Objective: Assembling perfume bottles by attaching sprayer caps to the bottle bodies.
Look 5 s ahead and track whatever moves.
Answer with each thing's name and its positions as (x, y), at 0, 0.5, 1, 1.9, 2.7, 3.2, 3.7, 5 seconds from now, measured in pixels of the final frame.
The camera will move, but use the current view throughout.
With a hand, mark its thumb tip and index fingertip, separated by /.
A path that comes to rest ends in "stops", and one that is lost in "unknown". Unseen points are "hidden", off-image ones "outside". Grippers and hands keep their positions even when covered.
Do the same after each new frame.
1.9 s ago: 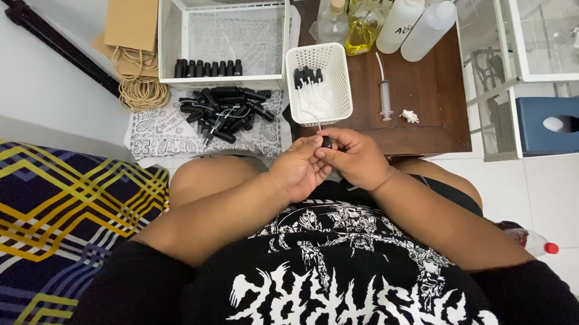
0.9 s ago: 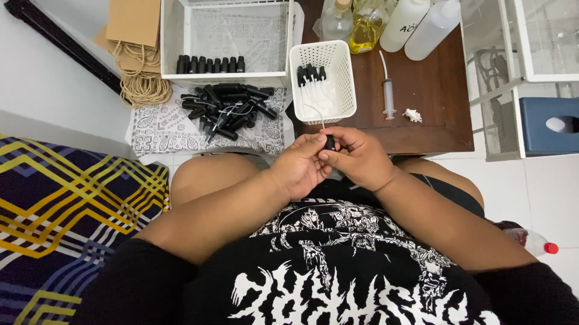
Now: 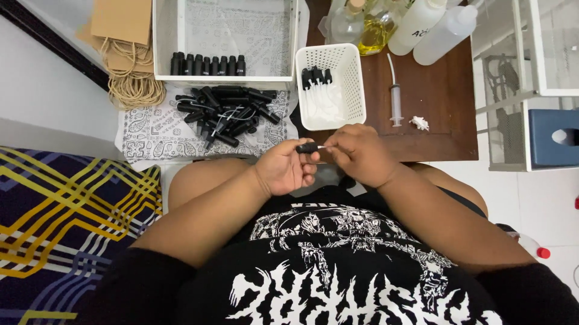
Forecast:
black sprayer with dip tube: (308, 148) (332, 71) (324, 74) stops
black sprayer with dip tube: hidden hidden hidden hidden (212, 118) (212, 105) (357, 127) (459, 80)
small clear plastic cap: hidden hidden hidden hidden hidden hidden (346, 128) (236, 113)
left hand: (305, 140)/(312, 145) (283, 124)/(307, 128) (284, 124)/(305, 127) (220, 97)/(216, 94) (219, 123)/(213, 118) (216, 107)/(205, 108) (346, 138)/(350, 119) (226, 103)/(243, 118)
right hand: (330, 146)/(325, 143) (332, 97)/(333, 100) (328, 92)/(334, 86) (430, 131)/(437, 125) (425, 131)/(437, 122) (431, 125)/(445, 116) (354, 136)/(353, 108) (442, 78)/(456, 76)

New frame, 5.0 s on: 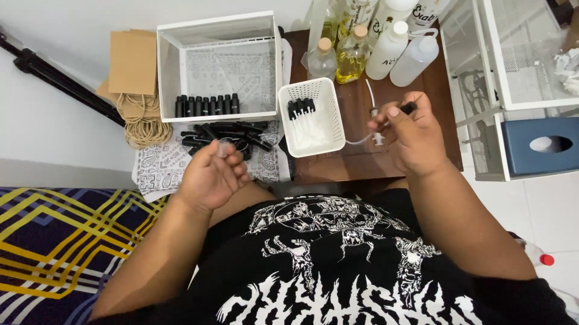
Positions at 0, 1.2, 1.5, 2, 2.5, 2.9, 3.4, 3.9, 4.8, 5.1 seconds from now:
black sprayer with dip tube: (407, 108) (414, 111) (414, 113) (412, 116) (412, 115) (408, 117) (423, 111) (357, 150) (326, 165) (328, 165)
small clear plastic cap: (223, 148) (220, 174) (222, 173) (220, 173) (220, 173) (219, 173) hidden hidden hidden hidden
left hand: (215, 141)/(230, 152) (216, 169)/(223, 178) (216, 168)/(224, 177) (216, 168)/(224, 177) (216, 168)/(224, 176) (217, 168)/(224, 176) (227, 173)/(232, 176) (261, 128)/(274, 155) (325, 148)/(330, 147) (330, 149)/(331, 148)
right hand: (392, 108)/(406, 105) (424, 101)/(417, 105) (424, 104)/(420, 108) (421, 104)/(417, 112) (424, 107)/(417, 110) (418, 106)/(414, 110) (436, 102)/(427, 106) (361, 162)/(356, 161) (395, 140)/(396, 128) (394, 142)/(394, 136)

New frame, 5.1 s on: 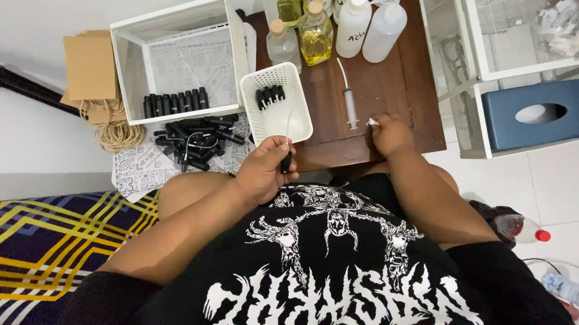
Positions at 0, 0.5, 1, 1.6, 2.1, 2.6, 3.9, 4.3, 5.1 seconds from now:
black sprayer with dip tube: (286, 162) (282, 177) (273, 190) (264, 183) (265, 188) (262, 168) (300, 149) (280, 173) hidden
small clear plastic cap: hidden hidden hidden hidden hidden hidden (245, 163) (268, 173) (274, 176)
crumpled white tissue: (373, 122) (277, 166) (269, 158) (265, 127) (240, 175) (287, 144) (281, 166) (257, 194) (243, 199)
left hand: (287, 145)/(288, 143) (288, 154)/(289, 160) (286, 174)/(282, 178) (270, 161)/(275, 165) (278, 169)/(278, 175) (257, 152)/(261, 153) (252, 168)/(247, 153) (274, 178)/(278, 168) (274, 184)/(278, 179)
right hand: (372, 126)/(373, 119) (295, 161)/(289, 144) (297, 146)/(293, 145) (317, 110)/(314, 96) (280, 158)/(278, 154) (328, 122)/(322, 119) (304, 157)/(303, 145) (276, 184)/(269, 160) (283, 178)/(280, 175)

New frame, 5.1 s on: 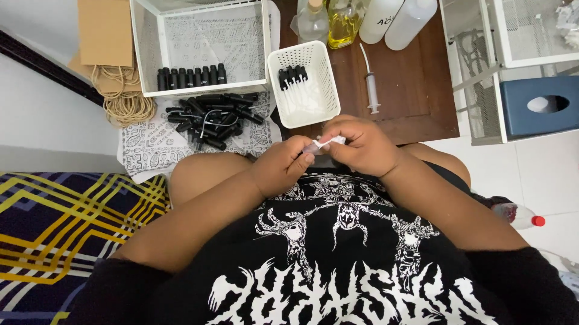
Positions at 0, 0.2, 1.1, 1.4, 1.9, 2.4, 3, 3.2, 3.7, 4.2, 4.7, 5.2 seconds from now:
black sprayer with dip tube: hidden hidden hidden (310, 146) hidden hidden hidden hidden (295, 58) (290, 63) (285, 68) (280, 73)
small clear plastic cap: (310, 148) (310, 150) (306, 141) (312, 127) hidden hidden hidden hidden hidden hidden hidden hidden
crumpled white tissue: (334, 141) (323, 147) (316, 141) (319, 127) (328, 118) (374, 105) (384, 117) (382, 117) (384, 116) (387, 115) stops
left hand: (312, 155)/(312, 152) (312, 156)/(312, 152) (304, 136)/(311, 148) (312, 120)/(319, 142) (320, 115)/(302, 112) (313, 97)/(314, 89) (322, 105)/(318, 102) (324, 113)/(321, 105) (297, 61)/(297, 58) (295, 76)/(293, 79) (287, 94)/(283, 90) (249, 70)/(244, 66)
right hand: (323, 149)/(321, 145) (321, 151)/(318, 147) (316, 153)/(312, 135) (332, 127)/(322, 127) (324, 117)/(325, 119) (381, 106)/(385, 107) (394, 118)/(394, 121) (393, 118)/(393, 122) (390, 118)/(390, 123) (392, 114)/(392, 118) (392, 116)/(392, 122) (394, 110)/(391, 113)

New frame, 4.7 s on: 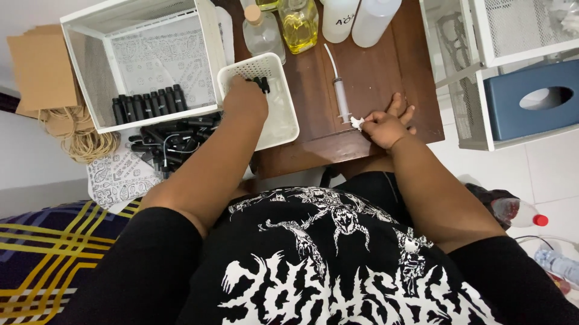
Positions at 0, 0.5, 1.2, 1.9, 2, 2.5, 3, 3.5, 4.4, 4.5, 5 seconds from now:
crumpled white tissue: (356, 123) (355, 125) (368, 118) (397, 117) (394, 120) (329, 166) (280, 244) (292, 248) hidden hidden hidden
black sprayer with dip tube: (124, 202) (124, 202) (124, 202) (112, 193) (105, 196) outside outside outside (166, 320) (165, 320) (166, 304)
small clear plastic cap: hidden hidden hidden hidden hidden (180, 209) hidden hidden (274, 213) (274, 210) (267, 211)
left hand: (250, 107)/(248, 101) (193, 95)/(190, 90) (176, 165)/(158, 155) (164, 157)/(164, 158) (161, 157)/(164, 161) (156, 197)/(160, 190) (246, 227)/(265, 201) (262, 212)/(279, 195) (244, 191)/(248, 191) (247, 192)/(252, 196) (262, 207)/(256, 192)
right hand: (362, 125)/(364, 131) (360, 123)/(360, 124) (372, 123)/(377, 123) (402, 124)/(409, 123) (402, 129)/(403, 123) (324, 124)/(308, 134) (263, 212)/(264, 230) (273, 213)/(274, 237) (251, 224)/(258, 208) (266, 220)/(263, 194) (266, 224)/(257, 187)

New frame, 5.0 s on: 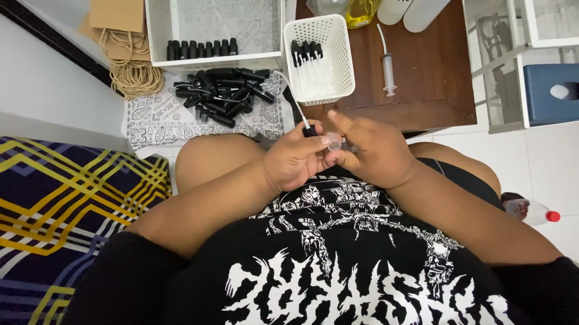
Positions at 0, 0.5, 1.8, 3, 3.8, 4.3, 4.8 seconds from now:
crumpled white tissue: hidden (351, 138) (336, 136) (334, 139) (336, 141) (336, 143) (334, 136)
black sprayer with dip tube: (310, 133) (304, 129) (296, 130) (300, 134) (296, 132) (297, 139) (291, 133)
left hand: (330, 137)/(322, 127) (329, 137)/(315, 125) (326, 137)/(307, 128) (327, 140)/(311, 135) (324, 139)/(307, 133) (333, 147)/(310, 145) (327, 139)/(305, 139)
right hand: (332, 154)/(331, 115) (353, 145)/(353, 135) (341, 143)/(339, 130) (338, 147)/(339, 139) (342, 146)/(340, 134) (344, 145)/(345, 140) (341, 147)/(343, 122)

